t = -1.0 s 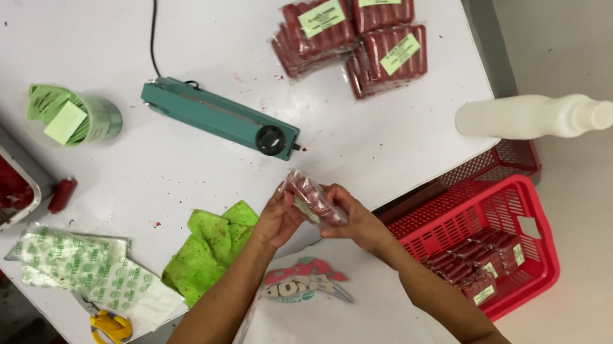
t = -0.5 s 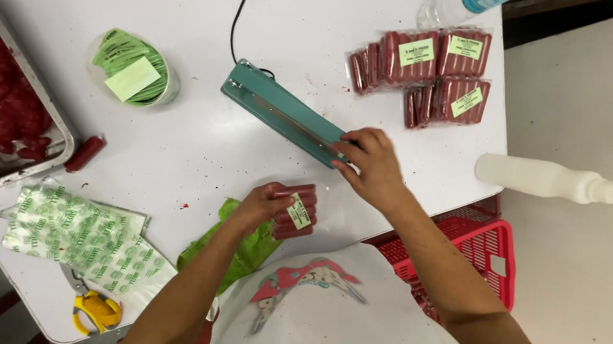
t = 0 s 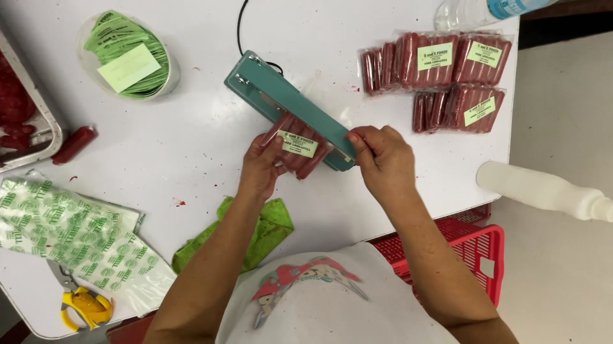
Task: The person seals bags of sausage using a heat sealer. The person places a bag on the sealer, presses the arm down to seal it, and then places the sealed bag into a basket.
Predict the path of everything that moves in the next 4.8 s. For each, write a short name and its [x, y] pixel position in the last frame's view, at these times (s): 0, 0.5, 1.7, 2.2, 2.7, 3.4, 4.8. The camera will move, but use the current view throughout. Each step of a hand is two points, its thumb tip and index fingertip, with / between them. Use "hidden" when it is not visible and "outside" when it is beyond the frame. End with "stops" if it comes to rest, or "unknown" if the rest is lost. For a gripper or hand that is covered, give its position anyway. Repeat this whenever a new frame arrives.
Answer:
labeled bag of red sausages: [299, 145] [294, 138] [291, 135] [292, 134] [293, 156] [305, 198] [301, 188]
labeled bag of red sausages: [476, 109] [476, 109] [476, 109] [476, 109] [476, 109] [476, 109] [323, 211]
left hand: [280, 134]/[274, 138] [272, 133]/[269, 135] [265, 135]/[266, 133] [263, 142]/[267, 129] [279, 154]/[276, 140] [297, 203]/[284, 189] [331, 201]/[320, 196]
right hand: [352, 135]/[349, 139] [349, 137]/[346, 145] [346, 137]/[343, 143] [345, 139]/[342, 143] [352, 144]/[352, 129] [359, 229]/[354, 216] [350, 165]/[351, 153]

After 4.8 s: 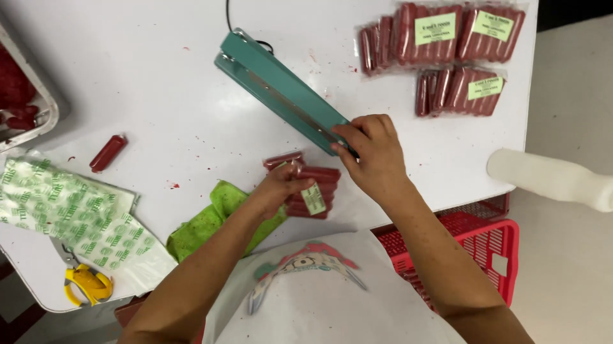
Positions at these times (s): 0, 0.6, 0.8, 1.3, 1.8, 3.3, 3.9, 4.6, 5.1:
labeled bag of red sausages: [312, 193] [280, 121] [277, 119] [276, 117] [275, 118] [279, 203] [294, 180] [285, 174] [285, 174]
labeled bag of red sausages: [476, 92] [476, 92] [476, 92] [476, 92] [476, 92] [476, 92] [476, 92] [413, 204] [285, 206]
left hand: [319, 182]/[309, 177] [255, 118]/[256, 113] [254, 117]/[254, 111] [222, 137]/[214, 126] [265, 131]/[260, 118] [264, 192]/[266, 179] [285, 175]/[265, 188] [393, 211]/[397, 173] [285, 197]/[287, 183]
right hand: [335, 143]/[335, 128] [339, 117]/[338, 123] [336, 116]/[334, 124] [336, 121]/[335, 127] [335, 121]/[334, 127] [296, 225]/[301, 176] [491, 97]/[536, 84] [429, 226]/[458, 208] [330, 142]/[329, 125]

